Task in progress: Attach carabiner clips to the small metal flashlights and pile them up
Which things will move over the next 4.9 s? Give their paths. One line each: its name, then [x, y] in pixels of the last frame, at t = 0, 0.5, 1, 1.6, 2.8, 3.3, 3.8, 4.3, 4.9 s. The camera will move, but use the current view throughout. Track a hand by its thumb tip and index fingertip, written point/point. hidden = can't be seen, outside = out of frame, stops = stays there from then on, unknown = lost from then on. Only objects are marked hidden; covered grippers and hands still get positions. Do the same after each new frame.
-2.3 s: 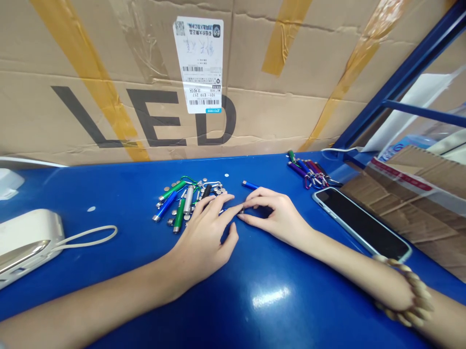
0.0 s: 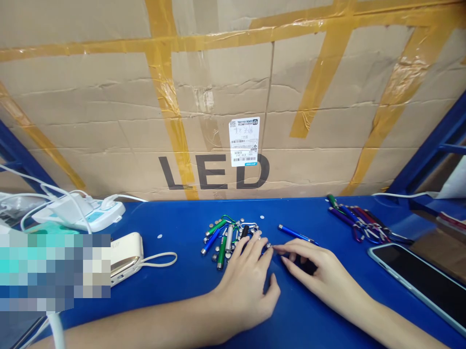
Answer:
blue metal flashlight: [293, 233] [292, 233] [291, 233] [289, 235] [286, 243] [274, 253] [275, 247] [276, 260] [274, 270]
blue carabiner clip: hidden hidden hidden hidden hidden [299, 258] [301, 246] [297, 249] [292, 254]
right hand: [285, 256]/[272, 250] [298, 241]/[290, 226] [300, 239]/[293, 229] [299, 240]/[292, 234] [291, 249]/[284, 243] [291, 258]/[279, 249] [296, 251]/[286, 237] [300, 250]/[285, 244] [300, 253]/[283, 246]

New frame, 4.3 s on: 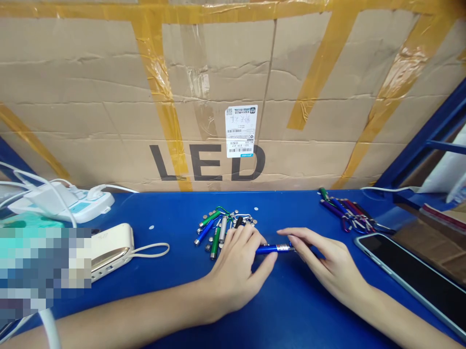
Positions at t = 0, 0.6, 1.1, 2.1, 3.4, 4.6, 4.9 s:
blue metal flashlight: [269, 249] [268, 259] [263, 244] [263, 248] hidden [261, 241] [264, 242]
blue carabiner clip: [290, 239] [285, 243] [282, 241] [280, 248] [274, 248] [279, 240] [275, 237]
left hand: [272, 253]/[267, 255] [277, 260]/[267, 265] [265, 248]/[272, 245] [267, 247]/[271, 251] [270, 250]/[272, 254] [264, 244]/[272, 238] [265, 244]/[278, 231]
right hand: [292, 240]/[278, 234] [293, 242]/[276, 236] [290, 239]/[279, 232] [283, 254]/[269, 234] [280, 261]/[271, 255] [283, 243]/[272, 228] [280, 244]/[267, 232]

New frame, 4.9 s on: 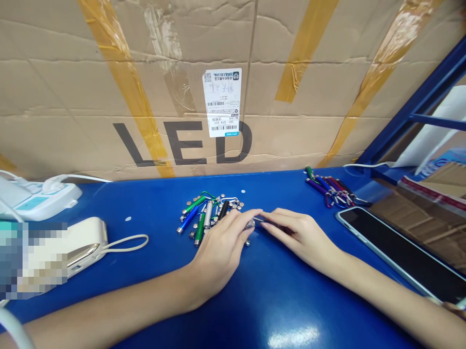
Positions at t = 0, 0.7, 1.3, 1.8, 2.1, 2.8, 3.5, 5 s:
blue metal flashlight: [249, 225] [254, 233] [281, 230] [266, 222] [277, 228] [263, 217] [256, 223] [257, 222]
blue carabiner clip: [261, 219] [254, 223] [249, 227] hidden hidden hidden hidden hidden
left hand: [250, 227]/[264, 213] [258, 235]/[262, 233] [250, 238]/[254, 216] [244, 242]/[255, 225] [237, 240]/[255, 223] [246, 236]/[257, 225] [247, 237]/[260, 228] [247, 238]/[260, 236]
right hand: [266, 225]/[253, 215] [262, 237]/[257, 227] [271, 210]/[263, 215] [264, 221]/[258, 202] [274, 210]/[264, 202] [266, 220]/[257, 203] [282, 206]/[283, 184] [308, 200]/[300, 186]

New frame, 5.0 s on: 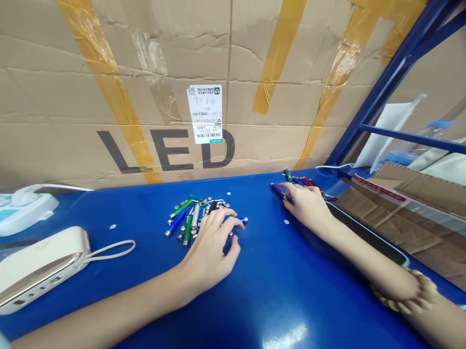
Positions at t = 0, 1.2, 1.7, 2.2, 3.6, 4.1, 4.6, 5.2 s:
purple metal flashlight: [279, 191] [235, 225] [231, 221] [227, 220] [238, 231] [237, 229] [238, 238] [237, 237]
purple carabiner clip: hidden [253, 221] [247, 214] [242, 218] [250, 231] [250, 224] [247, 225] [243, 220]
left hand: [232, 235]/[243, 232] [237, 228]/[235, 233] [233, 221]/[239, 226] [233, 222]/[238, 217] [241, 232]/[246, 230] [240, 231]/[245, 229] [244, 237]/[240, 248] [241, 233]/[238, 245]
right hand: [286, 199]/[279, 186] [255, 228]/[244, 213] [257, 216]/[244, 204] [261, 225]/[250, 221] [251, 237]/[249, 237] [253, 232]/[252, 237] [250, 228]/[247, 238] [243, 223]/[245, 240]

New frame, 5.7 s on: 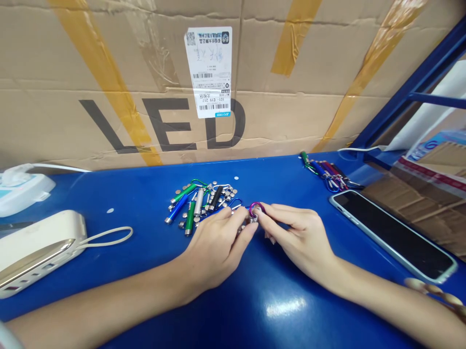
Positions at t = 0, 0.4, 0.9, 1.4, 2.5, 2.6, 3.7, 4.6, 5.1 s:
purple carabiner clip: [256, 208] [256, 209] [253, 209] [251, 204] [246, 221] [245, 220] [241, 219] [241, 219] [248, 219]
left hand: [253, 221]/[249, 232] [251, 223]/[250, 237] [252, 218]/[261, 236] [236, 210]/[230, 233] [228, 212]/[236, 212] [230, 209]/[235, 211] [224, 212]/[236, 203] [235, 221]/[252, 220] [238, 218]/[251, 219]
right hand: [260, 213]/[260, 229] [260, 215]/[257, 230] [254, 212]/[251, 228] [257, 208]/[245, 207] [254, 216]/[247, 210] [254, 219]/[245, 209] [248, 249]/[240, 244] [285, 189]/[297, 170] [256, 224]/[246, 216]

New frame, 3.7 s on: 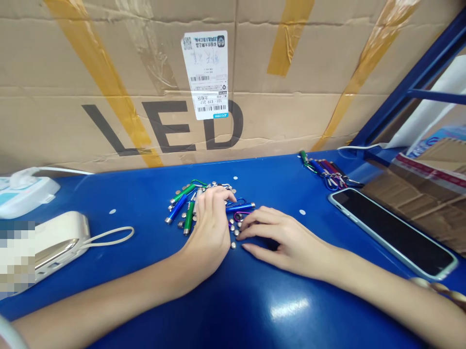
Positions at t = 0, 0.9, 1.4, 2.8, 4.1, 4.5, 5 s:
purple carabiner clip: [240, 218] [240, 218] [246, 218] [252, 215] hidden hidden hidden
green flashlight with green carabiner: [304, 157] [304, 157] [304, 157] [304, 157] [304, 157] [304, 157] [294, 156]
left hand: [223, 211]/[234, 202] [234, 220]/[250, 219] [237, 218]/[249, 218] [239, 222]/[249, 219] [250, 236]/[258, 230] [255, 240]/[264, 242] [253, 242]/[260, 243]
right hand: [246, 248]/[239, 243] [284, 188]/[296, 169] [254, 223]/[245, 215] [255, 220]/[253, 214] [280, 187]/[291, 168] [282, 182]/[292, 169] [287, 165]/[299, 156]

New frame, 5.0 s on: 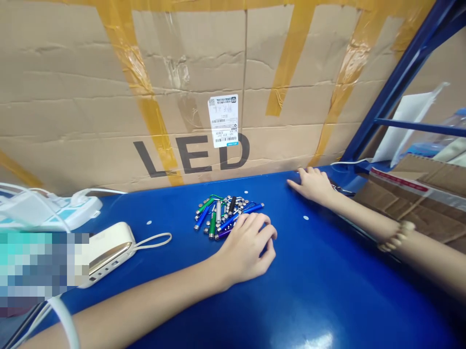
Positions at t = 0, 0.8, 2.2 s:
green flashlight with green carabiner: [293, 172] [278, 172] [306, 216]
right hand: [289, 180]/[298, 172] [277, 178]/[274, 173] [291, 198]/[281, 200]

